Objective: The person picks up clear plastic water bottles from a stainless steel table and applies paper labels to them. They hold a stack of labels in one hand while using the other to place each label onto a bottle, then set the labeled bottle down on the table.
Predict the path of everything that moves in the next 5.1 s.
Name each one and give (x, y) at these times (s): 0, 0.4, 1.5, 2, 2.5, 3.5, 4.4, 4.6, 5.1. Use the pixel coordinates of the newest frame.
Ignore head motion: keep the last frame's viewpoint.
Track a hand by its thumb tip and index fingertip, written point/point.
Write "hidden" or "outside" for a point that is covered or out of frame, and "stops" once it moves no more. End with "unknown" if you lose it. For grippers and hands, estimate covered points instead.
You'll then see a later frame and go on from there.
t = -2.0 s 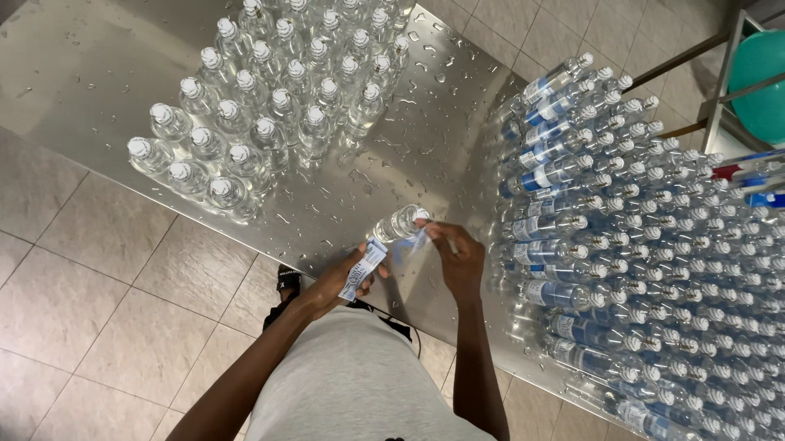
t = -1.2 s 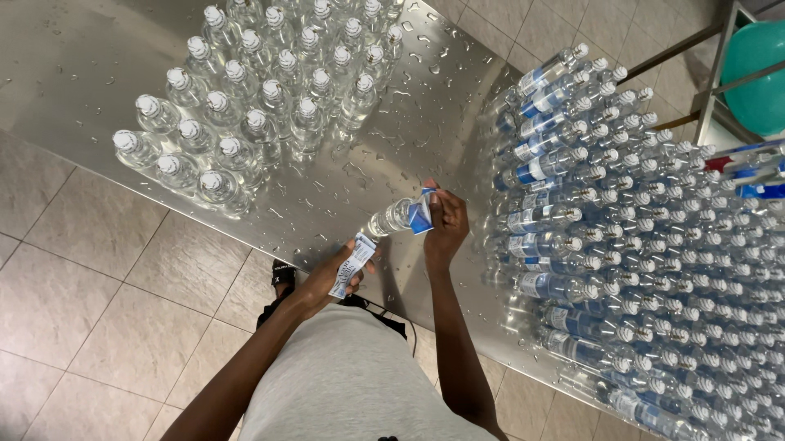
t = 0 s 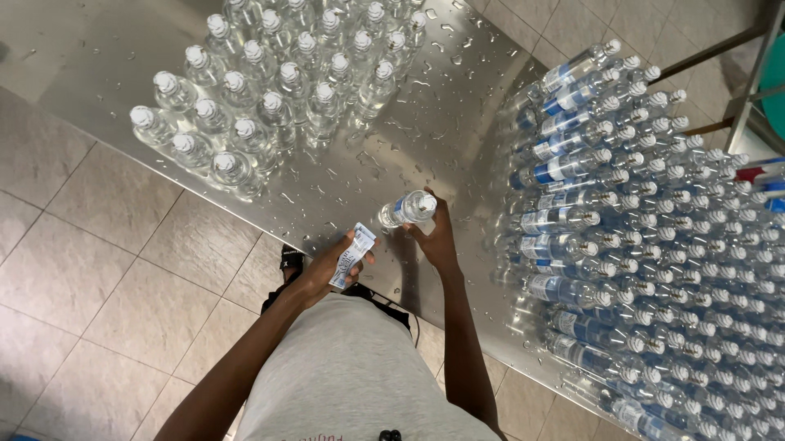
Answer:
stack of blue and white labels: (352, 256) (339, 257) (332, 265) (371, 288) (314, 290) (231, 236) (339, 245) (339, 245) (298, 239)
clear plastic water bottle: (406, 209) (405, 209) (418, 219) (539, 276) hidden hidden hidden hidden hidden
clear plastic water bottle: (232, 170) (232, 170) (232, 170) (232, 170) (232, 170) (300, 185) (354, 189) stops
blue and white sleeve label: (410, 208) (404, 210) (413, 220) (525, 272) hidden hidden hidden hidden hidden
left hand: (352, 232)/(369, 240) (337, 232)/(358, 249) (340, 241)/(355, 266) (374, 266)/(390, 275) (311, 268)/(334, 271) (215, 222)/(250, 217) (343, 222)/(361, 246) (338, 216)/(363, 241) (284, 221)/(321, 238)
right hand: (402, 225)/(426, 189) (393, 227)/(426, 196) (405, 217)/(448, 211) (520, 263)/(557, 286) (384, 196)/(428, 188) (294, 198)/(326, 181) (349, 228)/(358, 206) (355, 230)/(358, 212) (320, 213)/(317, 203)

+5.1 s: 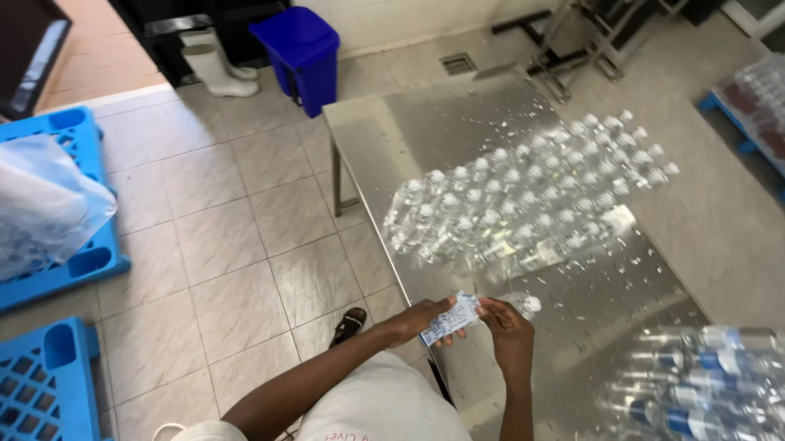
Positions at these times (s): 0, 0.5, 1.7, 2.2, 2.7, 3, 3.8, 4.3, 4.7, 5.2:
stack of blue and white labels: (450, 318) (425, 325) (409, 348) (416, 344) (305, 219) (230, 199) (312, 205) (331, 227) (334, 242) (386, 259)
blue and white sleeve label: hidden (460, 323) (539, 329) (557, 328) (523, 298) (531, 301) (526, 314) (522, 308) (519, 308) (500, 314)
left hand: (455, 298)/(466, 330) (427, 302)/(445, 321) (409, 326)/(432, 342) (418, 320)/(433, 343) (286, 203)/(320, 194) (202, 176)/(248, 167) (301, 181)/(328, 182) (325, 204)/(342, 200) (326, 217)/(345, 216) (384, 232)/(407, 245)
right hand: (479, 310)/(479, 302) (477, 318)/(474, 309) (557, 334)/(565, 327) (571, 333)/(580, 323) (541, 295)/(547, 284) (545, 304)/(555, 290) (541, 327)/(548, 311) (532, 327)/(547, 305) (513, 320)/(542, 301) (485, 319)/(517, 314)

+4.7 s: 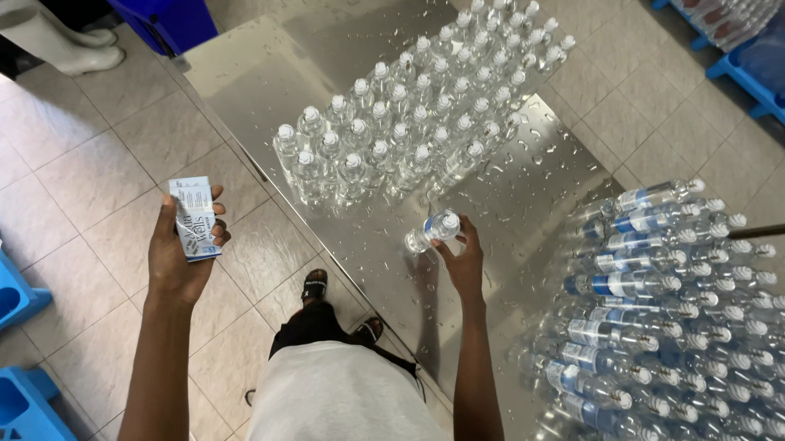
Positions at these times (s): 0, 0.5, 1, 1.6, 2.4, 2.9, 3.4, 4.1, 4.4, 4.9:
stack of blue and white labels: (195, 218) (279, 218) (319, 226) (383, 276) (423, 306) (397, 285) (340, 238) (380, 267) (390, 276) (392, 267)
clear plastic water bottle: (433, 232) (436, 238) (436, 238) (531, 391) outside (576, 430) hidden hidden hidden hidden
clear plastic water bottle: (413, 169) (413, 169) (413, 169) (413, 169) (413, 169) (413, 169) (411, 170) (436, 241) stops
blue and white sleeve label: (439, 228) (429, 237) (431, 237) (519, 380) (571, 434) hidden hidden hidden hidden hidden
left hand: (168, 193)/(203, 184) (265, 190)/(302, 197) (318, 196)/(347, 221) (393, 253)/(406, 273) (435, 283)/(445, 301) (404, 260)/(419, 287) (339, 215)/(361, 236) (391, 255)/(400, 266) (402, 269)/(411, 275) (392, 253)/(402, 264)
right hand: (435, 241)/(461, 215) (416, 247)/(447, 233) (415, 241)/(463, 232) (526, 380)/(559, 424) (554, 415)/outside (555, 415)/outside (394, 187)/(428, 178) (426, 270)/(434, 266) (410, 270)/(423, 257) (447, 255)/(451, 247)

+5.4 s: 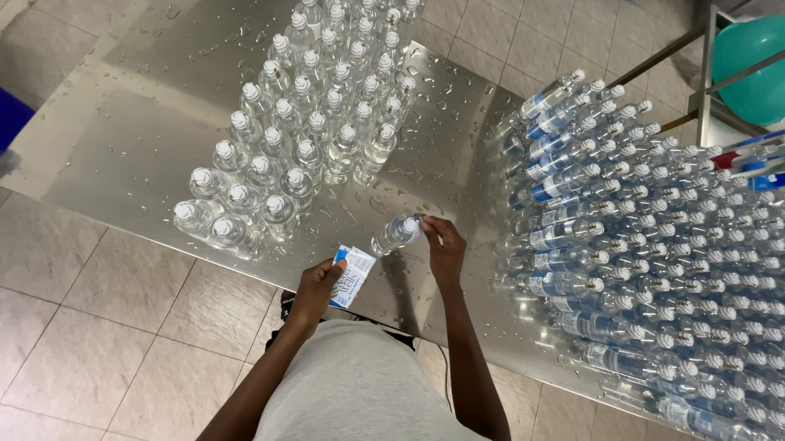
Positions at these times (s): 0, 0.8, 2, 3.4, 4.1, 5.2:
stack of blue and white labels: (350, 277) (345, 281) (334, 287) (382, 289) (305, 281) (354, 277)
clear plastic water bottle: (379, 146) (379, 146) (379, 146) (379, 146) (372, 198) (379, 227)
blue and white sleeve label: (406, 229) (401, 231) (390, 236) hidden hidden hidden
left hand: (347, 263)/(359, 267) (345, 266)/(355, 271) (333, 274)/(342, 276) (391, 280)/(386, 280) (310, 268)/(310, 271) (361, 270)/(364, 276)
right hand: (424, 224)/(424, 216) (388, 244)/(424, 207) (371, 244)/(405, 220) (501, 285)/(540, 298) (359, 207)/(403, 191) (388, 258)/(390, 253)

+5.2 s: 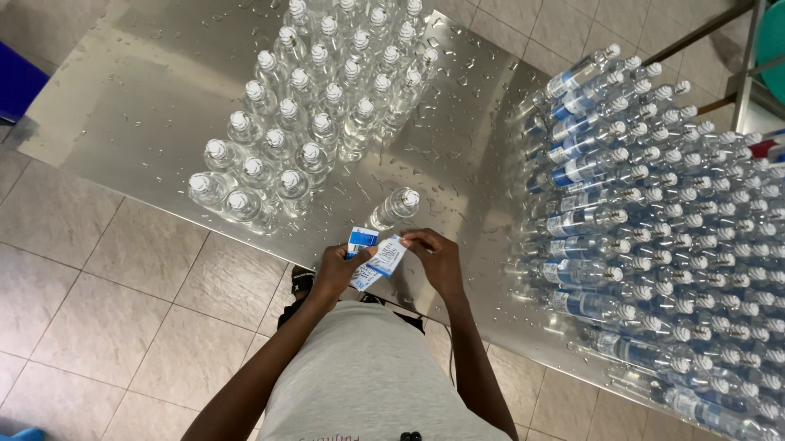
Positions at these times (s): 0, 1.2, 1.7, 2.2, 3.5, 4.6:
stack of blue and white labels: (367, 257) (342, 263) (336, 268) (333, 271) (364, 275) (333, 242)
clear plastic water bottle: (394, 208) (400, 208) (394, 210) (393, 208) (564, 181) hidden
clear plastic water bottle: (358, 125) (358, 125) (358, 125) (358, 125) (358, 125) (383, 198)
blue and white sleeve label: (389, 255) (408, 203) (394, 210) (389, 211) (552, 183) hidden
left hand: (375, 251)/(377, 257) (343, 255)/(343, 266) (337, 257)/(338, 267) (335, 259)/(336, 270) (370, 265)/(366, 267) (345, 234)/(337, 233)
right hand: (401, 240)/(404, 235) (401, 221)/(430, 180) (382, 224)/(410, 189) (380, 225)/(400, 197) (545, 177)/(593, 188) (363, 204)/(400, 188)

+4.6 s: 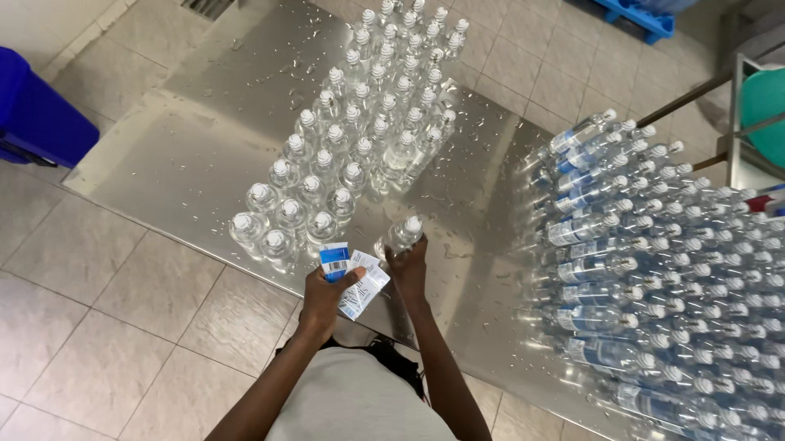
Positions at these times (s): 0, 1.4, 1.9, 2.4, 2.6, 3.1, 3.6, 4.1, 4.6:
stack of blue and white labels: (355, 278) (315, 305) (324, 298) (317, 305) (312, 310) (327, 308) (316, 314) (328, 307) (355, 299)
clear plastic water bottle: (401, 238) (406, 249) (406, 249) (406, 249) (406, 249) (403, 249) (402, 248) (401, 250) (485, 254)
blue and white sleeve label: hidden (426, 236) (421, 238) (411, 245) (412, 241) (409, 245) (400, 250) (396, 254) (472, 255)
left hand: (366, 270)/(358, 270) (330, 300)/(322, 300) (346, 291)/(334, 297) (332, 299)/(323, 302) (327, 305)/(320, 306) (341, 303)/(330, 308) (329, 310)/(321, 312) (345, 302)/(335, 306) (367, 298)/(362, 302)
right hand: (381, 244)/(416, 230) (440, 238)/(443, 228) (438, 227)/(442, 218) (428, 256)/(429, 250) (429, 259)/(428, 248) (399, 259)/(431, 218) (390, 266)/(407, 240) (388, 266)/(424, 230) (478, 258)/(517, 255)

